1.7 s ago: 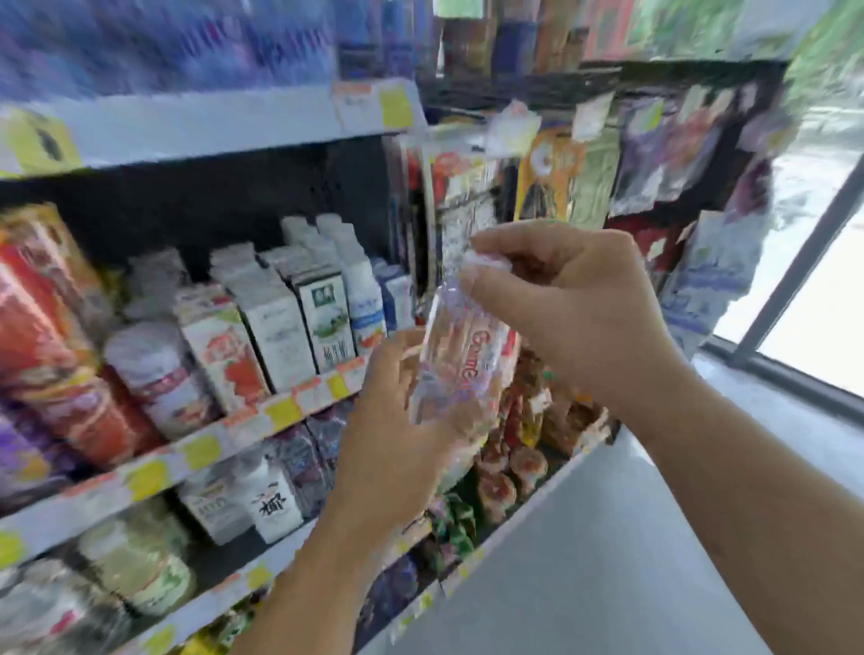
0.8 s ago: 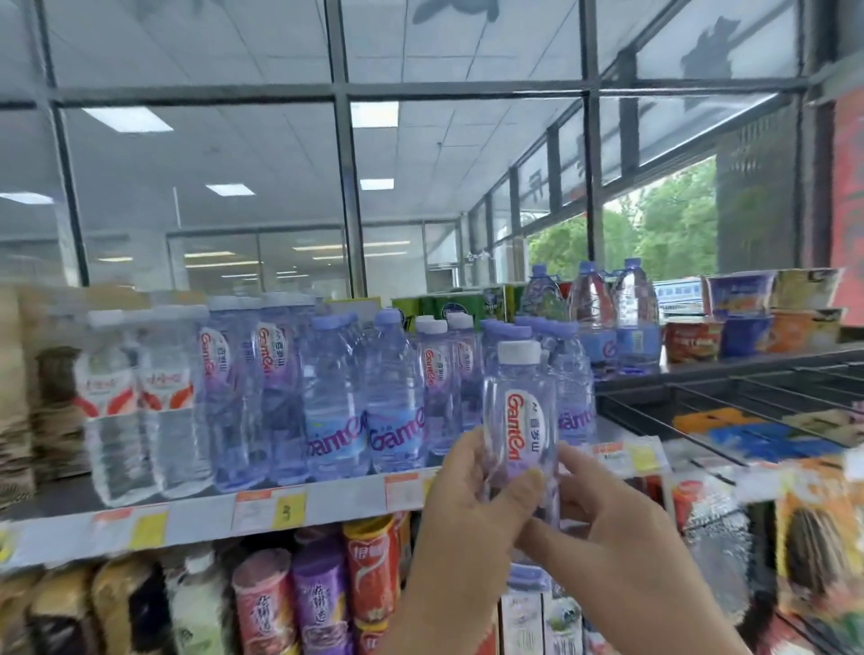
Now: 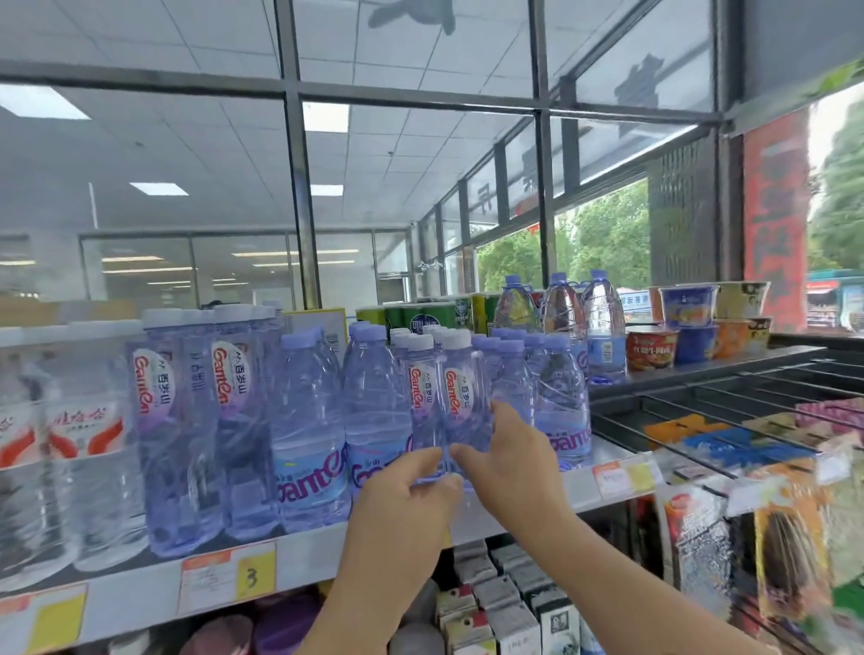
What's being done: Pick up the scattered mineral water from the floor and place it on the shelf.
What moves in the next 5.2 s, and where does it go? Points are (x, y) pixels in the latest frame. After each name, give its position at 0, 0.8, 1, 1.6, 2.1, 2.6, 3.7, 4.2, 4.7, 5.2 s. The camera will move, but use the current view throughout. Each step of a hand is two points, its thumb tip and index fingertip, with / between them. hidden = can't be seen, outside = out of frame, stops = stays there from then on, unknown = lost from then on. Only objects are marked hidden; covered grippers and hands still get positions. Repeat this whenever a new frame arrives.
small white-capped Ganten water bottle: (462, 408) (467, 398) (471, 395) (471, 389) stops
left hand: (456, 472)/(451, 443) (474, 430)/(452, 403) (483, 423)/(460, 402) (489, 401)/(464, 376) (537, 423)/(501, 403) (542, 430)/(496, 405) outside outside outside outside
right hand: (459, 443)/(480, 418) (465, 435)/(489, 442) (478, 441)/(486, 444) (477, 432)/(470, 428) (567, 415)/(582, 384) (571, 416)/(589, 373) outside outside outside outside

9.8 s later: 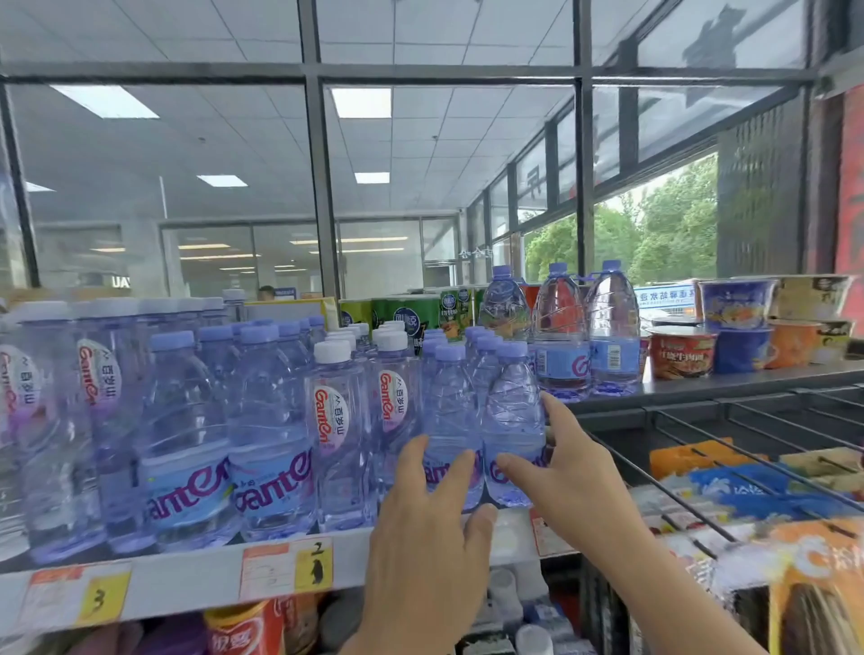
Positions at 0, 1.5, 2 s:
left hand: (492, 502)/(468, 435) outside outside
right hand: (499, 460)/(518, 397) (335, 550)/(365, 462) (337, 559)/(381, 491)

